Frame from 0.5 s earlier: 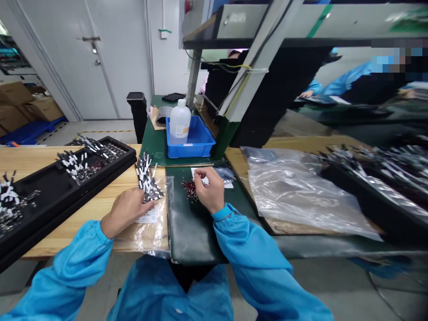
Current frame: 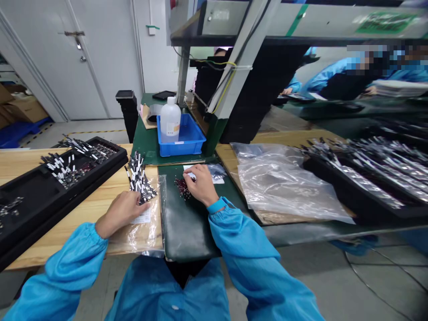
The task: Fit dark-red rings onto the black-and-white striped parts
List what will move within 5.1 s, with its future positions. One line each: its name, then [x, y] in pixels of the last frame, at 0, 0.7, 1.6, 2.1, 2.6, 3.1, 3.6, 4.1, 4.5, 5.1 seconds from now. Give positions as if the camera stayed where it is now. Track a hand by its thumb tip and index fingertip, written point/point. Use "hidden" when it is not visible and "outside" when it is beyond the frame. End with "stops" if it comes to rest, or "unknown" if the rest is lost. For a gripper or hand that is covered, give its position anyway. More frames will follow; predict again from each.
right hand: [185, 174]/[183, 175] [174, 180]/[175, 179] [177, 175]/[177, 175] [168, 185]/[166, 175] [167, 187]/[163, 177] [162, 192]/[161, 186] [164, 188]/[163, 191] [166, 189]/[166, 192] stops

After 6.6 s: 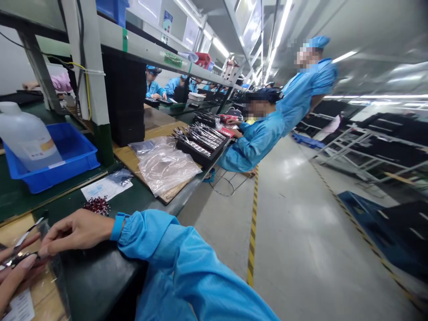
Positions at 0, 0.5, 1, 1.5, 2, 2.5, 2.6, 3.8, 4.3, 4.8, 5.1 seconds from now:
black-and-white striped part: [16, 250] [14, 249] [21, 247] [10, 253] [16, 261] [15, 249] [20, 247] hidden hidden hidden hidden
right hand: [41, 259]/[45, 253] [41, 257]/[43, 250] [41, 238]/[47, 214] [47, 232]/[39, 217] [39, 241]/[36, 216] [45, 238]/[40, 224] [48, 234]/[43, 221] [41, 234]/[34, 231] [43, 233]/[38, 233] stops

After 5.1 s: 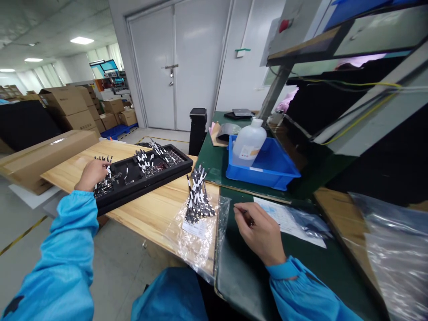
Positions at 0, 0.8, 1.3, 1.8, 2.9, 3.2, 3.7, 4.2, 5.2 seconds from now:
left hand: [106, 170]/[111, 166] [120, 177]/[114, 178] [119, 172]/[110, 179] unknown
right hand: [237, 210]/[235, 208] [238, 210]/[236, 209] [239, 209]/[238, 207] [241, 209]/[239, 208] [240, 208]/[239, 208] [240, 208]/[239, 208] [240, 208]/[239, 207] [246, 208]/[243, 209] [266, 205]/[261, 204]

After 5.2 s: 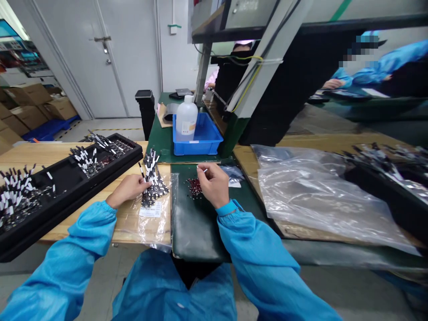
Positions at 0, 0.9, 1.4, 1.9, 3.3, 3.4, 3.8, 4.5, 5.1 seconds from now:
black-and-white striped part: [143, 176] [156, 149] [166, 173] [164, 169] [171, 177] [171, 177] [167, 174] stops
left hand: [152, 183]/[141, 189] [159, 164]/[154, 166] [167, 181]/[163, 174] [168, 180]/[166, 181] [174, 184]/[174, 187] [174, 185]/[174, 186] [172, 183]/[164, 178] [172, 182]/[164, 171] [172, 182]/[165, 172]
right hand: [200, 169]/[198, 169] [199, 175]/[196, 178] [196, 174]/[195, 176] [195, 170]/[192, 173] [175, 185]/[173, 184] [176, 185]/[173, 185] [179, 183]/[178, 186] stops

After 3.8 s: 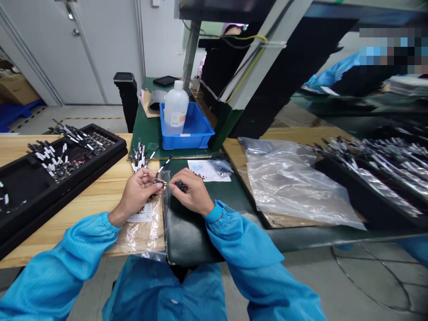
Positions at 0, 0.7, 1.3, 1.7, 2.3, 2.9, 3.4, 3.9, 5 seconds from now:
black-and-white striped part: [158, 174] [157, 174] [158, 175] [158, 175] [158, 174] [155, 170] [152, 171] [150, 174] [141, 168]
left hand: [164, 184]/[154, 179] [164, 183]/[154, 170] [164, 183]/[155, 170] [163, 183]/[155, 170] [164, 183]/[155, 167] [166, 185]/[162, 181] [164, 183]/[159, 180] [165, 186]/[159, 183] [158, 179]/[160, 173]
right hand: [171, 184]/[171, 187] [170, 186]/[171, 189] [171, 186]/[171, 189] [171, 186]/[171, 189] [171, 184]/[171, 188] [172, 184]/[171, 187] [174, 180]/[177, 166] [171, 183]/[169, 184] [170, 182]/[170, 170]

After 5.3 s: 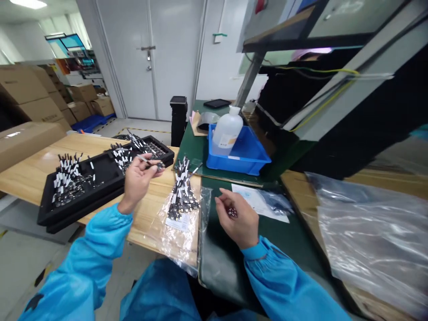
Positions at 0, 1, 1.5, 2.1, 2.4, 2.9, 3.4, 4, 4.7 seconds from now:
black-and-white striped part: [150, 162] [96, 166] [103, 167] stops
black-and-white striped part: hidden hidden hidden hidden [174, 182] [192, 175] [194, 181] [198, 176] [201, 178]
left hand: [158, 166]/[151, 157] [102, 171]/[100, 165] [168, 200]/[164, 205] [181, 204]/[167, 206] [181, 195]/[168, 199] [202, 182]/[194, 184] [204, 188]/[198, 187] [207, 197]/[201, 187] [210, 199]/[203, 184]
right hand: [219, 200]/[218, 189] [218, 201]/[214, 198] [236, 193]/[233, 191] [241, 191]/[237, 191] [238, 192]/[234, 193] [230, 207]/[228, 203] [232, 195]/[232, 198] [237, 189]/[233, 193] [217, 199]/[217, 186]

